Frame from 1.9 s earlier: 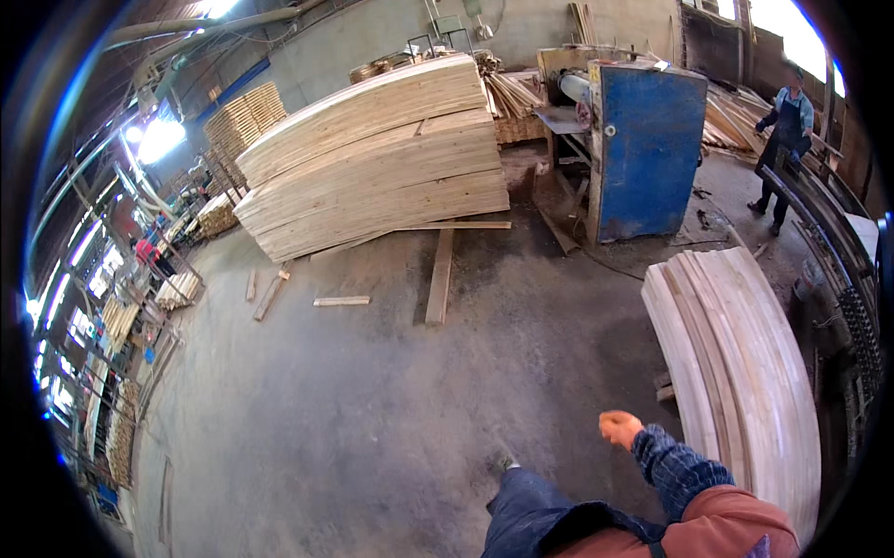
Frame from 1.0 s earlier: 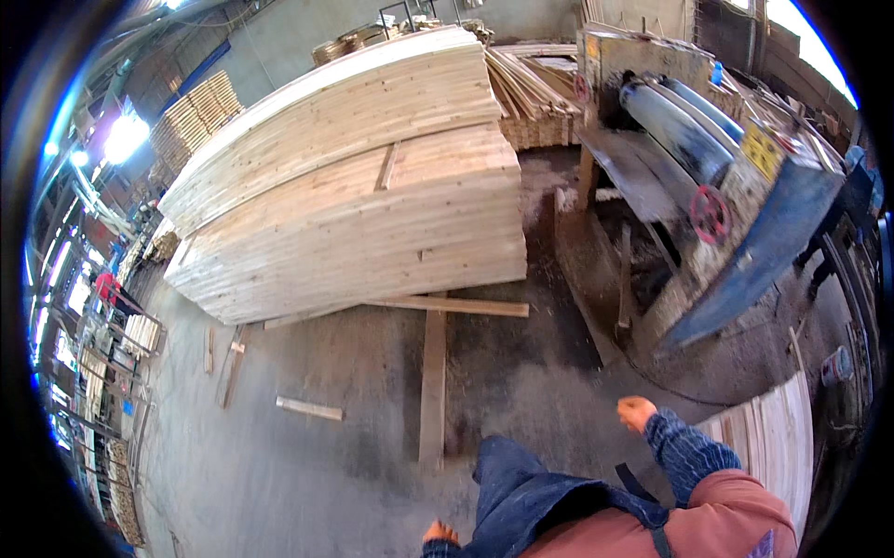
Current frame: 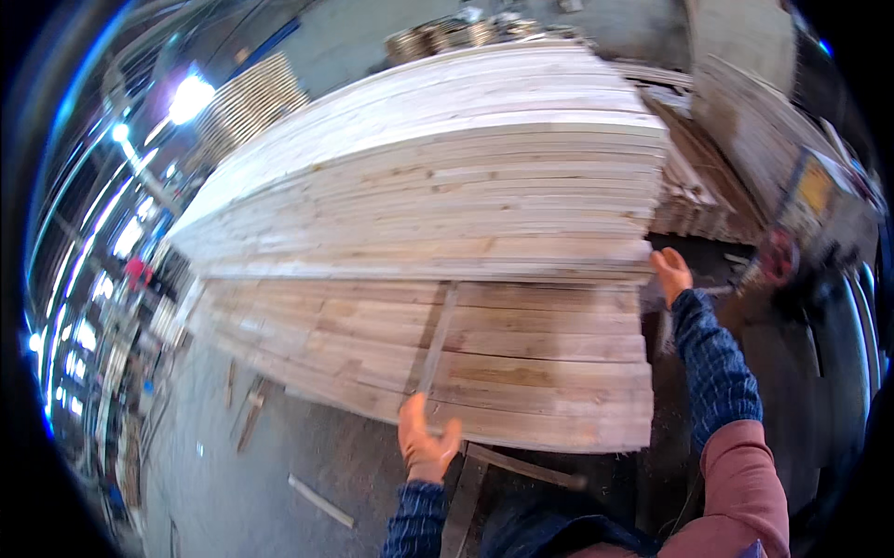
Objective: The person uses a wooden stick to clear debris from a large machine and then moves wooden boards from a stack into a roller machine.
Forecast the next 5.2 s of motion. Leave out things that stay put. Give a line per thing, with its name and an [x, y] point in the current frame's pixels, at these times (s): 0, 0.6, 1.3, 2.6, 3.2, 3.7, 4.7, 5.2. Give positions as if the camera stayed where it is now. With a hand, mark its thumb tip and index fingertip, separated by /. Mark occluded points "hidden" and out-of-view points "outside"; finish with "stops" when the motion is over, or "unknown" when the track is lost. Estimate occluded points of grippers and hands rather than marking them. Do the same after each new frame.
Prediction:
bundle of long wooden boards: [419, 268] [384, 268] [322, 298] [532, 421] [641, 420] [604, 404] [519, 400] [593, 397]
left hand: [448, 425]/[416, 401] [477, 368]/[459, 342] [395, 307]/[406, 314] [336, 367]/[345, 347] [483, 424]/[504, 380] [494, 426]/[506, 375] [423, 410]/[423, 357] [487, 427]/[502, 375]
right hand: [649, 257]/[657, 251] [648, 254]/[652, 261] [584, 320]/[590, 305] [587, 451]/[568, 401] [619, 436]/[618, 395] [682, 438]/[668, 392] [677, 428]/[670, 377] [559, 426]/[535, 382]

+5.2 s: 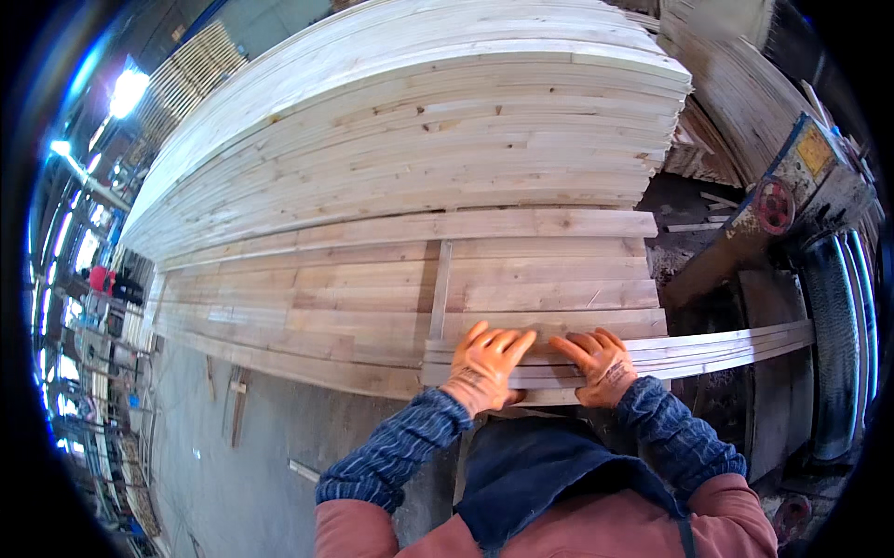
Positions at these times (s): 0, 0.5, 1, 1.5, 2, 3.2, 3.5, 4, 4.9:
bundle of long wooden boards: [645, 359] [712, 355] [795, 330] hidden hidden hidden hidden hidden hidden
bundle of long wooden boards: [391, 73] [391, 73] [452, 96] [400, 150] [306, 230] [317, 359] [378, 357] [549, 377] [642, 369]
left hand: [514, 392]/[526, 334] [561, 382]/[570, 331] [287, 121]/[301, 147] [284, 137]/[303, 138] [301, 211]/[319, 205] [454, 400]/[462, 383] [351, 374]/[334, 331] [330, 369]/[336, 336] [570, 398]/[585, 343]
right hand: [589, 383]/[562, 338] [659, 366]/[658, 328] [681, 69]/[678, 74] [710, 114]/[705, 115] [761, 216]/[743, 198] [431, 373]/[400, 330] [539, 388]/[502, 342] [603, 392]/[574, 346] [661, 385]/[644, 336]

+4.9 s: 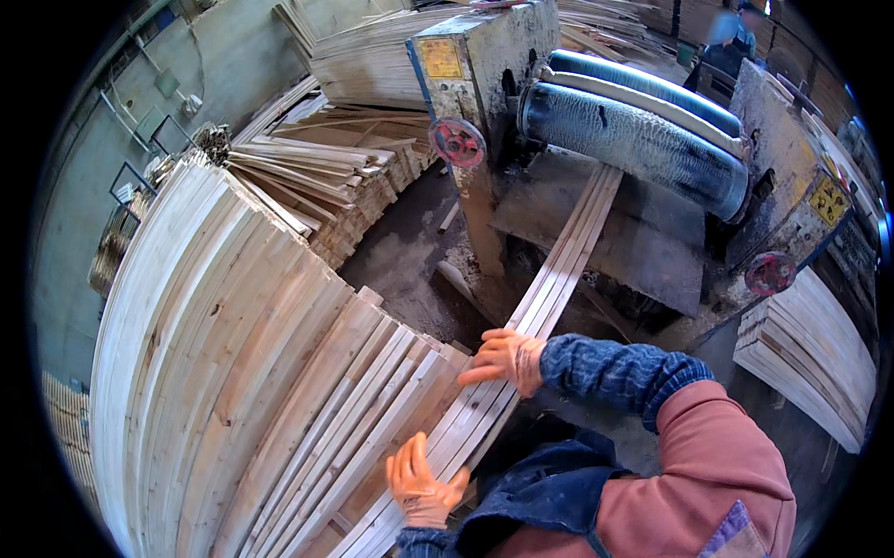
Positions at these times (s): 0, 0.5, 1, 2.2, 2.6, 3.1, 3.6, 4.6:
bundle of long wooden boards: [482, 405] [420, 453] [374, 514] [423, 499] [415, 436] [415, 436] [415, 436] hidden
bundle of long wooden boards: [356, 423] [356, 423] [356, 423] [307, 529] [308, 552] [293, 557] outside [465, 411]
left hand: [458, 477]/[416, 443] [424, 514]/[387, 482] [406, 542]/[358, 513] [489, 471]/[446, 437] [361, 546]/[335, 542] outside outside [384, 547]/[348, 519]
right hand: [522, 382]/[459, 378] [538, 355]/[483, 340] [524, 392]/[462, 383] [377, 467]/[327, 447] [394, 476]/[341, 454] [332, 539]/[287, 527] [411, 530]/[355, 520] [561, 321]/[504, 298]

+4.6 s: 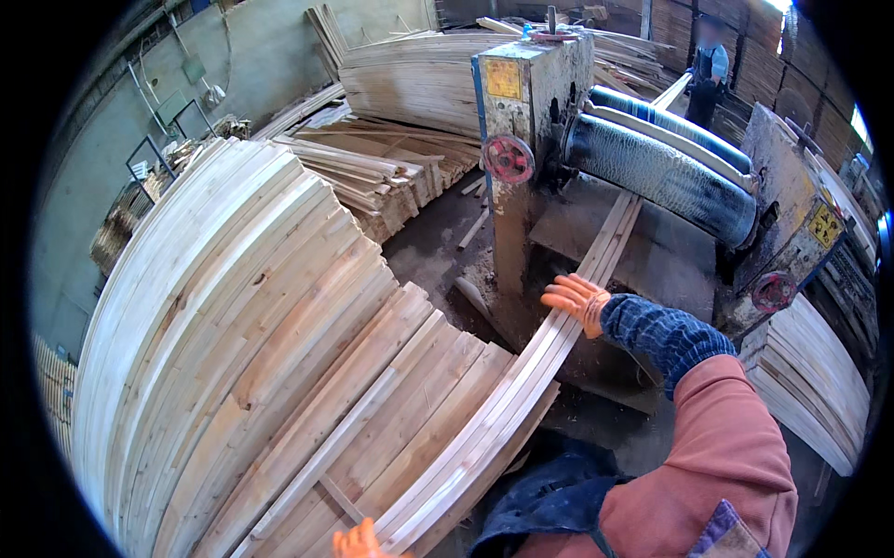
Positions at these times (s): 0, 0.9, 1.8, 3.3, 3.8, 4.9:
bundle of long wooden boards: [496, 412] [530, 369] [481, 440] [579, 316] [554, 292] hidden
bundle of long wooden boards: [321, 407] [321, 407] [321, 407] [321, 407] [268, 494] [287, 494]
left hand: [404, 553]/[367, 522] [434, 532]/[387, 500] [428, 539]/[379, 513] [531, 435]/[494, 407] [422, 528]/[388, 520] [270, 505]/[291, 520]
right hand: [589, 329]/[542, 303] [571, 333]/[526, 320] [568, 338]/[519, 325] [535, 394]/[496, 376] [343, 417]/[308, 390] [348, 456]/[299, 431]

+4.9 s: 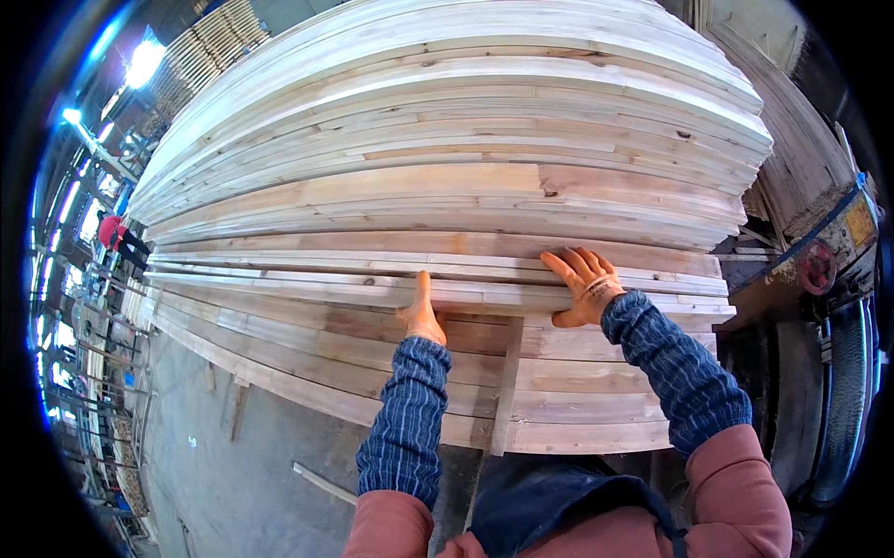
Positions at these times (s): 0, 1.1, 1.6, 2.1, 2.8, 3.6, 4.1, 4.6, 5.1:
bundle of long wooden boards: [454, 282] [431, 392] [690, 420] [748, 429] [764, 428] [704, 457] [712, 461] [747, 441] [835, 376]
left hand: [423, 274]/[411, 298] [433, 399]/[415, 342] [414, 395]/[424, 353] [585, 432]/[605, 385] [568, 435]/[588, 377] [568, 434]/[585, 377] [583, 437]/[596, 382] [593, 445]/[608, 389] [557, 308]/[550, 277]
right hand: [560, 318]/[549, 256] [666, 439]/[658, 390] [750, 435]/[755, 391] [727, 440]/[742, 396] [739, 428]/[742, 386] [731, 427]/[733, 387] [699, 430]/[694, 388] [699, 436]/[699, 387] [731, 238]/[738, 231]

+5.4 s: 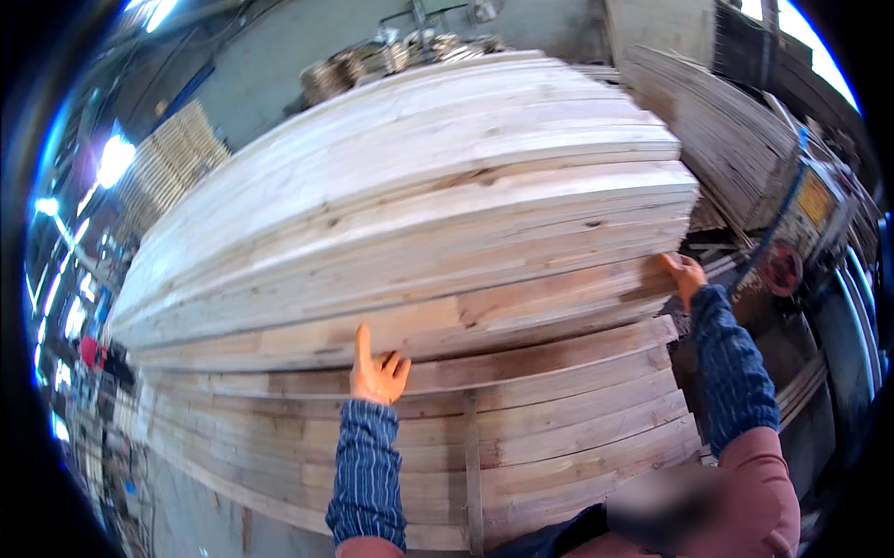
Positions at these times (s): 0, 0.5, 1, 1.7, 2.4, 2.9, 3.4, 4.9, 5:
bundle of long wooden boards: [419, 324] [344, 406] [317, 515] [472, 529] [689, 481] [723, 466] [729, 454] [680, 494] [702, 484]
left hand: [369, 328]/[382, 341] [360, 385]/[372, 379] [494, 513]/[506, 488] [394, 524]/[393, 481] [532, 520]/[544, 470] [615, 509]/[628, 461] [552, 513]/[558, 468] [567, 523]/[572, 472] [604, 521]/[608, 468]
right hand: [666, 254]/[667, 251] [687, 326]/[681, 315] [426, 521]/[399, 464] [665, 504]/[643, 476] [707, 473]/[708, 436] [701, 469]/[686, 438] [732, 449]/[734, 410] [707, 466]/[694, 429] [717, 463]/[709, 424]

